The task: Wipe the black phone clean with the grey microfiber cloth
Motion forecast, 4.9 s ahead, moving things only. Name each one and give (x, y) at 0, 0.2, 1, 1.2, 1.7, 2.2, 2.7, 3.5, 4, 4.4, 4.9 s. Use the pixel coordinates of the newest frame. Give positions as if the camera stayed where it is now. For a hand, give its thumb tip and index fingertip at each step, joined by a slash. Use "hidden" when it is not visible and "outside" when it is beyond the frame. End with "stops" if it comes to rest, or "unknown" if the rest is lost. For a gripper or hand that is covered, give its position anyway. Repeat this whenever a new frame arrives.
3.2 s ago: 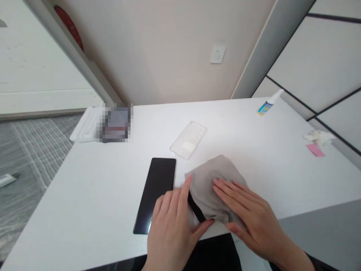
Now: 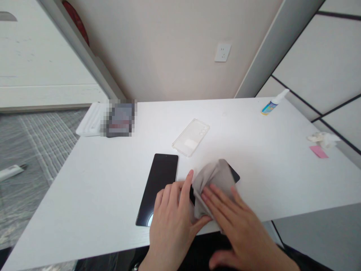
grey microfiber cloth: (214, 188) (225, 179) (219, 176) (214, 183) (208, 189) (221, 173) (207, 191) (230, 186) (225, 181) (221, 176) (211, 183)
left hand: (204, 213)/(190, 174) (207, 211)/(192, 173) (212, 211)/(189, 172) (212, 213)/(189, 173) (212, 213)/(189, 173) (213, 212)/(189, 172) (213, 213)/(189, 172) (211, 211)/(189, 172) stops
right hand: (213, 254)/(209, 189) (216, 229)/(218, 178) (204, 224)/(207, 176) (205, 226)/(203, 182) (208, 251)/(201, 190) (209, 216)/(212, 173) (210, 243)/(203, 187) (223, 236)/(220, 185) (217, 226)/(218, 178) (207, 229)/(210, 175) (205, 228)/(202, 178)

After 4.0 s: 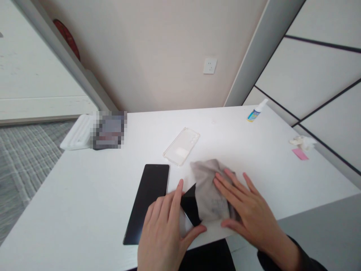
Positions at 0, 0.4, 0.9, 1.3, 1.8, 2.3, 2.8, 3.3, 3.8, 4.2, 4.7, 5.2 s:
grey microfiber cloth: (217, 190) (212, 185) (202, 194) (221, 182) (214, 203) (206, 208) (214, 195) (215, 180) (199, 199) (211, 185) (220, 188) (220, 188)
left hand: (204, 225)/(182, 184) (203, 223)/(182, 184) (203, 222)/(181, 183) (203, 223)/(182, 184) (204, 223)/(183, 184) (189, 224)/(184, 187) (193, 221)/(179, 182) (193, 222)/(179, 184) (189, 223)/(181, 186) (193, 219)/(182, 185) (195, 222)/(184, 188) (194, 223)/(187, 196)
right hand: (210, 239)/(210, 188) (200, 243)/(202, 185) (198, 243)/(194, 188) (212, 237)/(211, 185) (218, 262)/(210, 201) outside/(199, 209) (203, 260)/(204, 194) (200, 227)/(203, 182) (198, 258)/(190, 198) (206, 234)/(202, 189) (218, 236)/(216, 185) (214, 233)/(217, 186)

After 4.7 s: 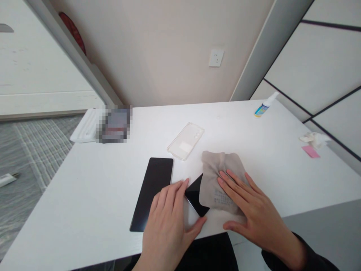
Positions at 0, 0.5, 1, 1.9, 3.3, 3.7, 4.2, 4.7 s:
grey microfiber cloth: (223, 182) (224, 182) (205, 194) (203, 190) (215, 184) (212, 189) (211, 195) (205, 198)
left hand: (198, 213)/(188, 181) (197, 214)/(191, 188) (189, 217)/(200, 207) (190, 213)/(197, 213) (189, 213)/(197, 205) (190, 214)/(199, 204) (190, 213)/(198, 201) (190, 217)/(198, 209)
right hand: (220, 228)/(220, 179) (216, 225)/(220, 180) outside/(192, 204) (201, 245)/(196, 195) (197, 226)/(199, 179) (193, 247)/(196, 183) (197, 241)/(198, 183) (202, 220)/(195, 191)

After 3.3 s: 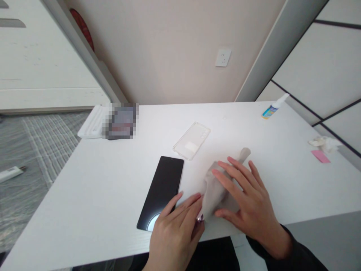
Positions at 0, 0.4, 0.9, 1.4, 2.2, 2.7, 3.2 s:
grey microfiber cloth: (222, 187) (219, 192) (218, 198) (211, 201) (213, 198) (215, 198) (212, 203)
long black phone: (162, 193) (162, 193) (162, 193) (162, 193) (162, 193) (161, 194) (156, 200)
left hand: (195, 215)/(203, 208) (196, 217)/(204, 206) (195, 216)/(204, 204) (196, 220)/(204, 211) (184, 229)/(202, 219) (174, 185)/(160, 158) (195, 227)/(200, 212)
right hand: (204, 230)/(206, 181) (199, 251)/(202, 185) (203, 246)/(204, 185) (208, 224)/(201, 193) (216, 207)/(204, 208) (217, 205)/(207, 209) (217, 210)/(205, 218)

